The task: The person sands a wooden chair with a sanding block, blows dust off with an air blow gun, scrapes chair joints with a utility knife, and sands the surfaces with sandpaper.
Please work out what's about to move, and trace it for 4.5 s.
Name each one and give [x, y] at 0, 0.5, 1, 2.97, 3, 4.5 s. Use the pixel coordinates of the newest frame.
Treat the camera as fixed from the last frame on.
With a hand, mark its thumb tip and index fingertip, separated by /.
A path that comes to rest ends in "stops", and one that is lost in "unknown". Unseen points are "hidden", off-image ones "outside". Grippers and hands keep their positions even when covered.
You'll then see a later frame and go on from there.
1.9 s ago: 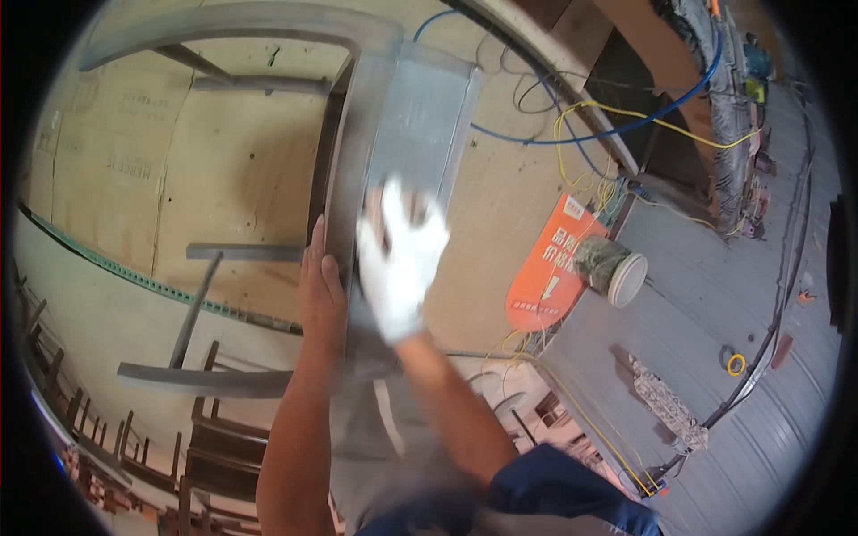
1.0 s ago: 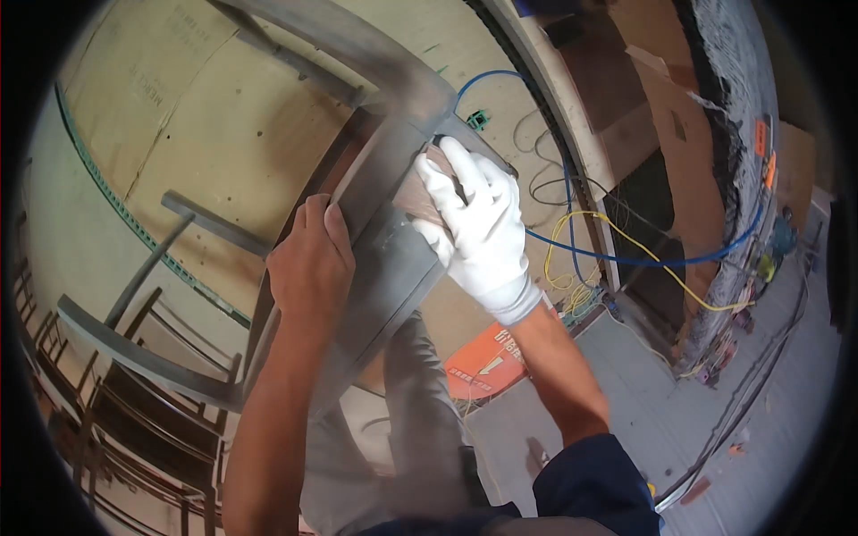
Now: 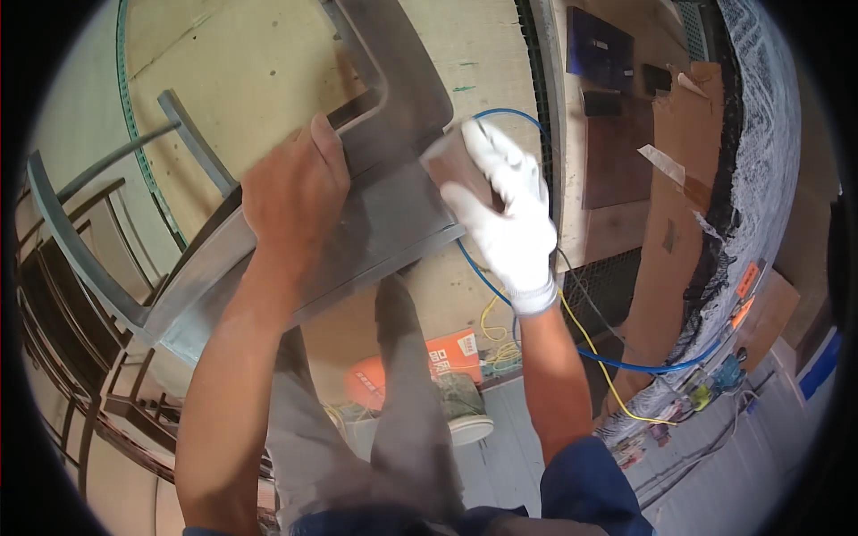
dark wooden chair: [295, 228] [317, 202] [316, 229] [332, 219] [337, 215] [327, 221]
brown sanding block: [460, 167] [448, 161] [462, 195] [471, 193] [465, 179] [458, 182]
left hand: [324, 130]/[317, 162] [311, 131]/[308, 155] [320, 131]/[312, 164] [314, 125]/[306, 157] [316, 123]/[307, 155] [285, 118]/[266, 123]
right hand: [448, 195]/[474, 135] [439, 183]/[458, 117] [454, 205]/[472, 155] [470, 199]/[481, 147] [458, 195]/[468, 142] [482, 197]/[446, 199]

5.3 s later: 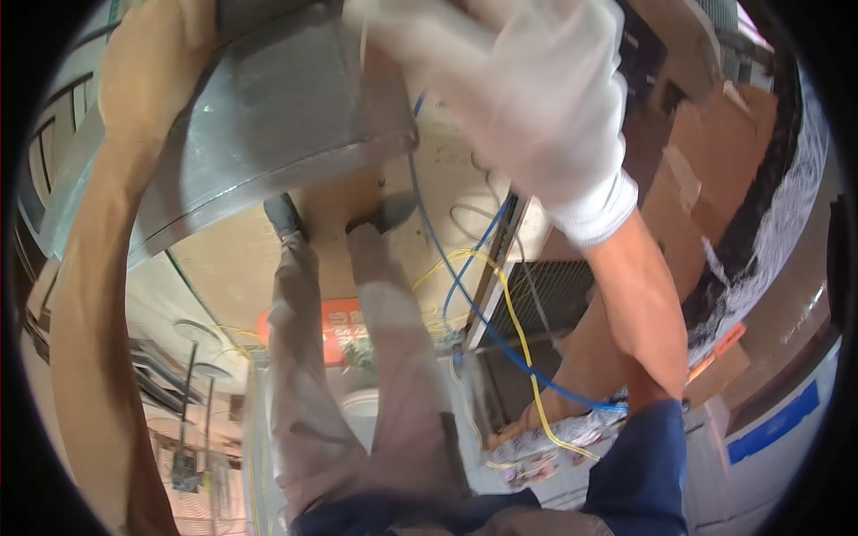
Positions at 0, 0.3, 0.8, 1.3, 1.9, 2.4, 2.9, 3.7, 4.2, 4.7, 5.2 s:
dark wooden chair: [241, 94] [222, 93] [228, 83] [230, 64] [213, 55] [214, 44] [222, 41] [235, 50] [255, 63] [167, 92] [167, 92]
brown sanding block: [416, 47] [497, 159] [446, 140] [429, 140] [398, 117] [446, 126] [441, 132] [429, 151] [695, 376] stops
orange air blow gun: [731, 339] [731, 339] [731, 339] [731, 339] [731, 339] [731, 339] [731, 339] [731, 339] [731, 339] [711, 390] [622, 400]
left hand: outside/[204, 2] outside/[203, 10] outside/[202, 10] outside/[205, 0] outside outside outside outside/[193, 4] [207, 109]/[218, 65] [324, 351]/[319, 338] [233, 311]/[235, 294]
right hand: [438, 38]/outside [431, 177]/[511, 110] [414, 147]/[457, 93] [384, 167]/[442, 103] [335, 138]/[401, 95] [410, 122]/[464, 106] [420, 123]/[455, 117] [354, 170]/[395, 122] [679, 359]/[693, 369] [681, 360]/[679, 357] [568, 384]/[573, 341]

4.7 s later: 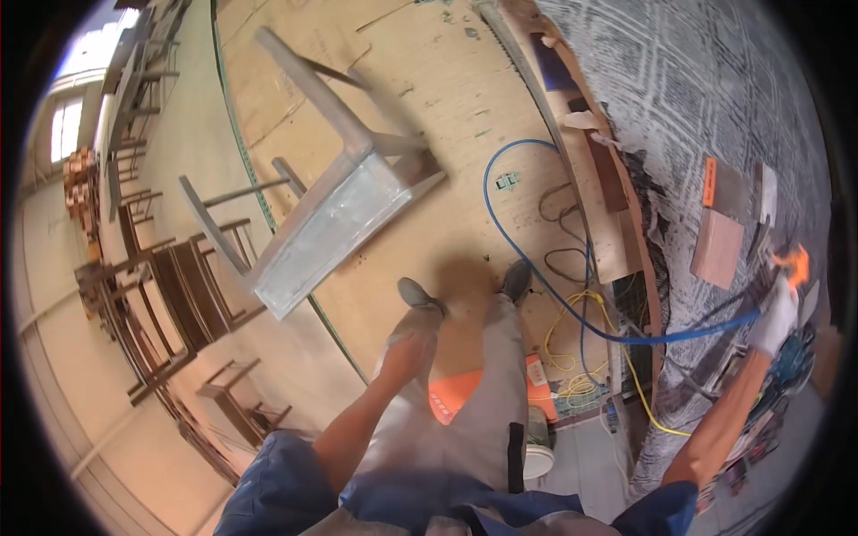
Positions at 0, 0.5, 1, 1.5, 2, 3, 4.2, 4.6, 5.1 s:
dark wooden chair: [322, 208] [322, 208] [335, 225] [294, 247] [305, 242] [337, 210] [363, 210] stops
orange air blow gun: [794, 267] [469, 221] [412, 286] [285, 322] [324, 311] [502, 330] [766, 297] stops
slim utility knife: hidden hidden hidden hidden hidden hidden [723, 448] [713, 419] [609, 397]
left hand: [429, 345]/[427, 340] [374, 329]/[377, 323] [292, 321]/[286, 313] [282, 316]/[276, 302] [338, 291]/[312, 269] [374, 216]/[372, 186] [402, 320]/[406, 311] [359, 300]/[361, 299] [514, 344]/[523, 328]
right hand: [781, 277]/[779, 276] [479, 256]/[489, 241] [410, 310]/[433, 308] [295, 338]/[305, 334] [328, 328]/[346, 321] [493, 355]/[511, 342] [722, 418]/[728, 412] [703, 409]/[697, 420] [672, 441]/[681, 431]

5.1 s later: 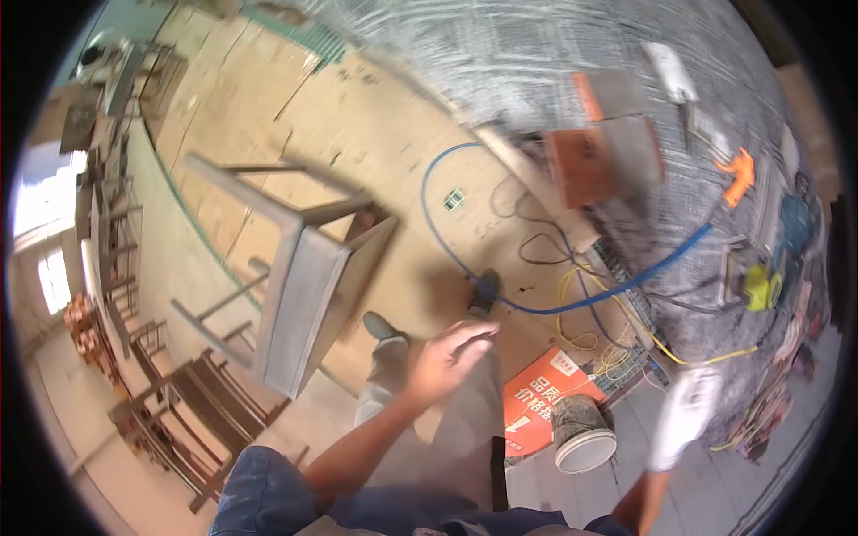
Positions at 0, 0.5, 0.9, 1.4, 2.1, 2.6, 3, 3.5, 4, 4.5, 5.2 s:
slim utility knife: [611, 361] [313, 353] [287, 318] [302, 248] [304, 243] [310, 242] [308, 242] [312, 240] [311, 244] [311, 240] [314, 237]
left hand: [486, 346]/[491, 328] [319, 363]/[310, 351] [305, 324]/[300, 320] [319, 266]/[310, 248] [328, 265]/[324, 244] [332, 259]/[326, 246] [332, 258]/[327, 245] [327, 262]/[324, 245] [330, 267]/[329, 249] [326, 266]/[328, 247] [335, 260]/[332, 241]
right hand: [704, 376]/[711, 362] [349, 360]/[340, 351] [310, 324]/[309, 321] [326, 248]/[327, 240] [331, 248]/[324, 241] [335, 252]/[332, 245] [331, 252]/[330, 244] [335, 254]/[334, 246] [335, 257]/[329, 245] [334, 256]/[331, 245] [337, 252]/[336, 239]

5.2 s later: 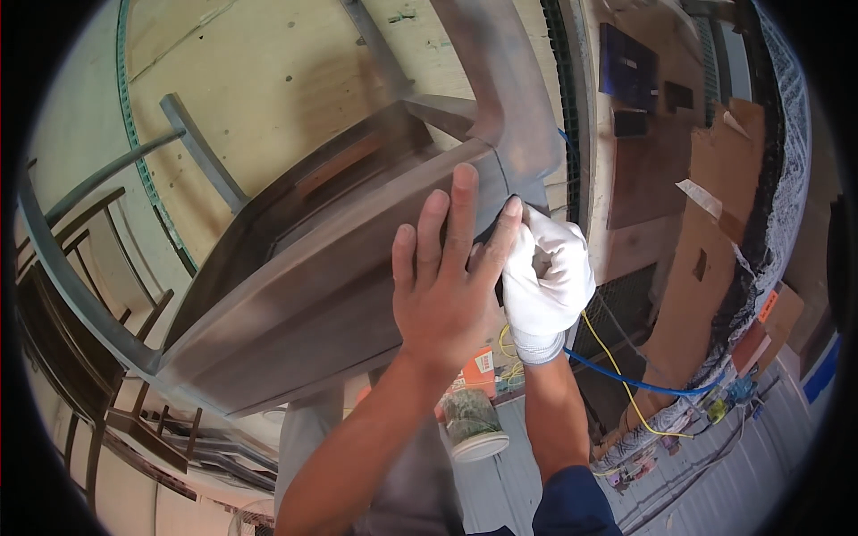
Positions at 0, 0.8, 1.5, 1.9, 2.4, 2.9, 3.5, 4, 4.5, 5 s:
left hand: [479, 246]/[505, 213] [467, 255]/[493, 221] [481, 253]/[500, 220] [476, 245]/[505, 212] [472, 251]/[506, 214] [468, 253]/[506, 218] [460, 263]/[498, 223] [470, 257]/[502, 216] [468, 261]/[505, 221] [461, 263]/[500, 222]

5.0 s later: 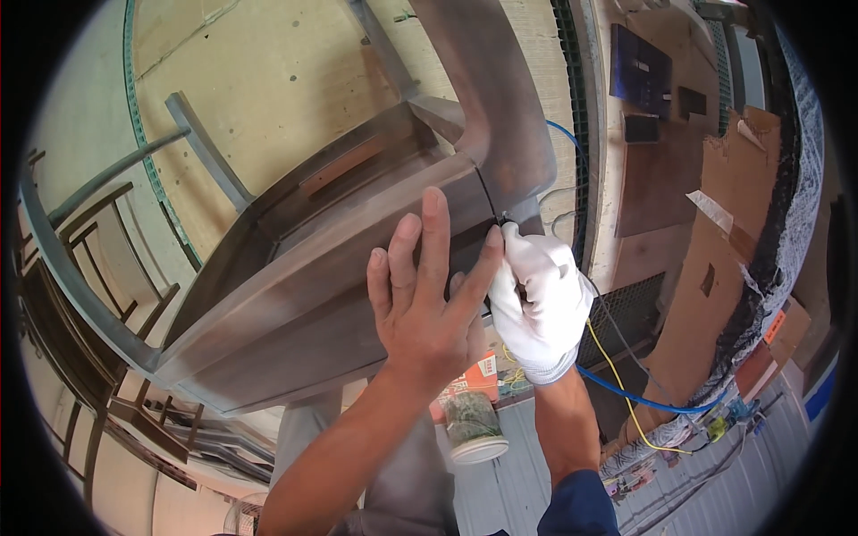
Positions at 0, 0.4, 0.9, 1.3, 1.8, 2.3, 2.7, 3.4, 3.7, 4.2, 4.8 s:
dark wooden chair: [335, 257] [334, 256] [334, 253] [333, 255] [333, 255] [337, 259] [335, 260] [332, 256] [326, 265] [376, 253] [324, 225]
slim utility knife: [504, 222] [507, 224] [511, 222] [506, 224] [512, 223] [520, 218] [518, 222] [518, 221] [506, 243] [660, 412] hidden
left hand: [452, 277]/[494, 236] [455, 278]/[493, 235] [453, 275]/[494, 238] [456, 281]/[489, 239] [464, 275]/[494, 236] [478, 270]/[504, 231] [481, 275]/[497, 237] [469, 277]/[500, 238] [441, 286]/[477, 244] [400, 235]/[432, 184] [263, 293]/[251, 291]
right hand: [493, 268]/[504, 226] [498, 272]/[505, 227] [499, 269]/[509, 226] [492, 274]/[495, 231] [500, 263]/[502, 237] [505, 259]/[517, 236] [505, 260]/[513, 242] [500, 264]/[512, 231] [498, 277]/[511, 245] [653, 403]/[671, 385] [742, 355]/[760, 354]

